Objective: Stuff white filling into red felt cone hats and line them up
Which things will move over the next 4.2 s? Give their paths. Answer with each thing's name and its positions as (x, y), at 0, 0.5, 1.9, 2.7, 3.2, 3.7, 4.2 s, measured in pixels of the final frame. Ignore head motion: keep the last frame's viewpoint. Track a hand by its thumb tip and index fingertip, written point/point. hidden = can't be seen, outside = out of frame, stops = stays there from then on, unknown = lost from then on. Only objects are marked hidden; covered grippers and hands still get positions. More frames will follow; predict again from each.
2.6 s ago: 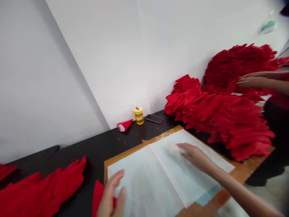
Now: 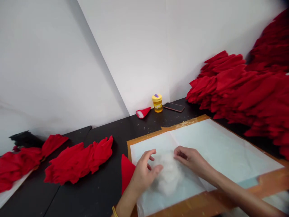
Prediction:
wad of white filling: (168, 172) (163, 167) (165, 166) (169, 169) (166, 170) (168, 171) (166, 167)
left hand: (159, 165)/(157, 151) (154, 156)/(154, 160) (152, 164)/(153, 167) (156, 174)/(162, 176) (158, 177)/(160, 159) (160, 178)/(164, 169) (157, 173)/(151, 155)
right hand: (176, 156)/(177, 159) (174, 153)/(178, 158) (168, 159)/(168, 158) (182, 167)/(185, 173) (176, 173)/(164, 165) (175, 168)/(172, 171) (179, 174)/(170, 148)

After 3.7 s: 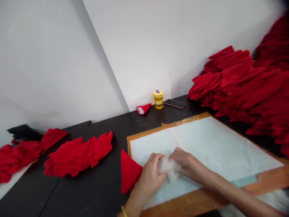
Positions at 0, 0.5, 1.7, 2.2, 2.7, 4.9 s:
red felt cone hat: (129, 171) (129, 171) (125, 196) (134, 181) hidden (121, 199)
wad of white filling: (168, 167) (166, 164) (157, 187) (163, 192) hidden hidden
left hand: (159, 174)/(163, 165) (156, 169)/(151, 152) (138, 168)/(141, 167) (153, 171)/(157, 169) (133, 165)/(125, 155) (139, 176)/(131, 162)
right hand: (174, 164)/(171, 168) (178, 171)/(170, 145) (152, 171)/(147, 174) (146, 170)/(146, 176) unknown

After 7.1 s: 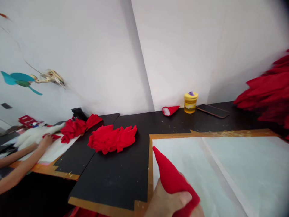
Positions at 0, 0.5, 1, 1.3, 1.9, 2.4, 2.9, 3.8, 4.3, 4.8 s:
red felt cone hat: hidden (155, 168) (155, 169) (155, 168) (169, 180) (164, 171) (171, 171) (169, 171) (174, 180) (164, 175)
wad of white filling: hidden (163, 187) (164, 179) (164, 177) hidden hidden hidden hidden hidden hidden

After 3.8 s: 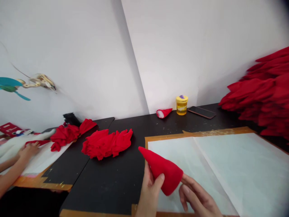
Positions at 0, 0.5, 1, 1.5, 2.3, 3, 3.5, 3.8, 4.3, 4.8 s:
red felt cone hat: (164, 171) (169, 178) (160, 175) (155, 171) (157, 171) (164, 177) (164, 180) (161, 180) (166, 185) (164, 181)
left hand: (162, 172)/(153, 155) (172, 172)/(168, 165) (156, 164)/(148, 153) (148, 160)/(152, 156) (155, 161)/(157, 167) (164, 174)/(154, 157) (156, 168)/(154, 160) (152, 167)/(151, 158) (157, 163)/(164, 169) (152, 161)/(154, 159)

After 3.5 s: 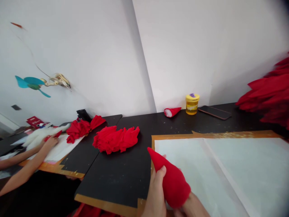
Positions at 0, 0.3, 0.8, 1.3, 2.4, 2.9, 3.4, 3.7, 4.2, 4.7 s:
red felt cone hat: (171, 179) (168, 178) (173, 184) (171, 179) (158, 169) (160, 170) (167, 173) (164, 173) (161, 165) (162, 161)
wad of white filling: hidden hidden hidden hidden (166, 176) (164, 174) (173, 184) (178, 191) (169, 179) (169, 174)
left hand: (163, 166)/(161, 158) (160, 164)/(158, 156) (164, 161)/(171, 168) (159, 159)/(161, 157) (150, 157)/(160, 160) (154, 160)/(163, 162) (167, 176)/(163, 162) (167, 176)/(164, 167) (156, 166)/(160, 169) (160, 160)/(167, 164)

